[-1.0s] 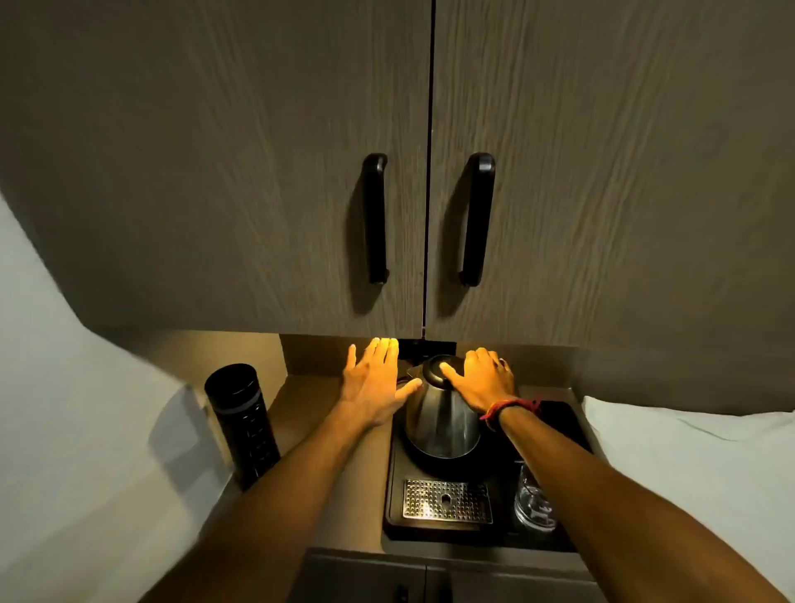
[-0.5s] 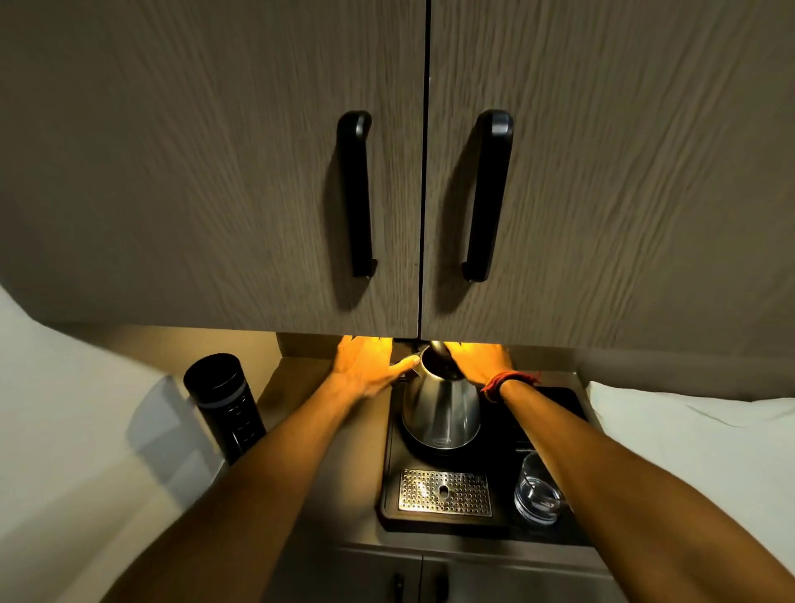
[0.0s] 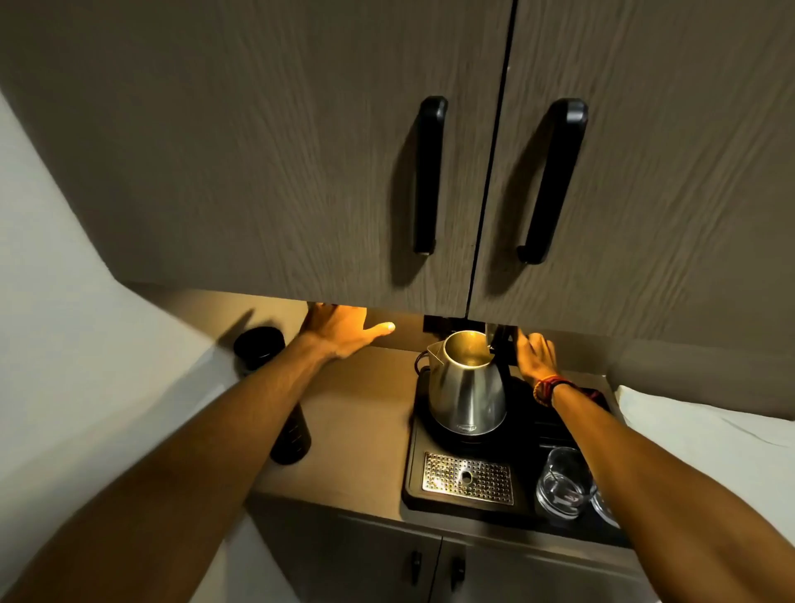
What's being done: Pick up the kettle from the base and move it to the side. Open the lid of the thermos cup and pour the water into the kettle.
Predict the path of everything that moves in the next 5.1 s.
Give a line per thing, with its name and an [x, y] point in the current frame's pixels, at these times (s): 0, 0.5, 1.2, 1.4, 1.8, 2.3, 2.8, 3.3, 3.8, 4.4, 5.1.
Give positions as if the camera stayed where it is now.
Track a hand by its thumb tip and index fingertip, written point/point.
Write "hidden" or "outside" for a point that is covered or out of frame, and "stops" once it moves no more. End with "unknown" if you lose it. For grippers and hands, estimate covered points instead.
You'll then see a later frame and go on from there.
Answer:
stainless steel electric kettle: [467, 388] [382, 385] [350, 400] stops
black thermos bottle: [281, 410] [281, 410] [281, 410] [281, 410] [281, 410] [281, 410] [272, 405] [266, 392] [264, 387] [263, 382] [273, 379]
round black thermos cap: [260, 346] [262, 354] [264, 344] [274, 319] [343, 469] [333, 467] stops
left hand: [389, 323]/[352, 335] [303, 358]/[290, 316] [288, 359]/[261, 325] [303, 329]/[272, 296] [349, 490]/[340, 445] [301, 372]/[252, 343] [300, 394]/[267, 374] [306, 395]/[275, 363] [305, 391]/[283, 357] [306, 385]/[282, 356] [316, 382]/[286, 352]
right hand: [516, 327]/[514, 348] [398, 329]/[421, 356] [381, 340]/[390, 346] [380, 338]/[392, 323] stops

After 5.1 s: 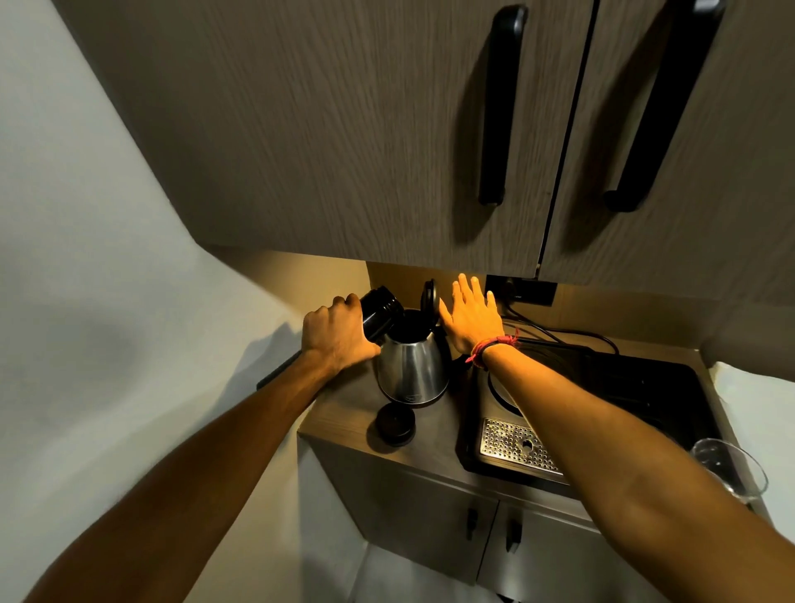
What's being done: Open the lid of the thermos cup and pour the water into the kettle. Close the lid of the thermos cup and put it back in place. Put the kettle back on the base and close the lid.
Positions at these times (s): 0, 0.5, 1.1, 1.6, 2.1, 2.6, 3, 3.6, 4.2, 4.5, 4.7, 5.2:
stainless steel electric kettle: [411, 361] [412, 360] [415, 369] [413, 364] [413, 364] [413, 364] [413, 364] [413, 364] [424, 357] [474, 331] [516, 339] [537, 359]
black thermos bottle: [338, 337] [340, 358] [331, 353] [331, 353] [331, 353] [331, 353] [333, 363] [329, 350] stops
round black thermos cap: [395, 423] [395, 423] [395, 423] [395, 423] [389, 427] [365, 315] [320, 306] stops
left hand: [378, 342]/[349, 311] [363, 358]/[328, 331] [419, 330]/[403, 290] [408, 362]/[388, 307] [363, 421]/[361, 379] [326, 392]/[303, 360] [331, 380]/[310, 346] [391, 368]/[382, 349] [433, 360]/[398, 312] [486, 338]/[450, 293] [530, 342]/[489, 295] [559, 364]/[524, 308]
right hand: [441, 302]/[458, 284] [421, 300]/[423, 293] [411, 326]/[412, 301] [408, 330]/[409, 306] [389, 453]/[374, 419] [340, 336]/[354, 294] [308, 331]/[309, 296] [402, 326]/[417, 297] [469, 325]/[468, 315] [522, 318]/[527, 333] [576, 346]/[584, 337] [605, 343]/[612, 320]

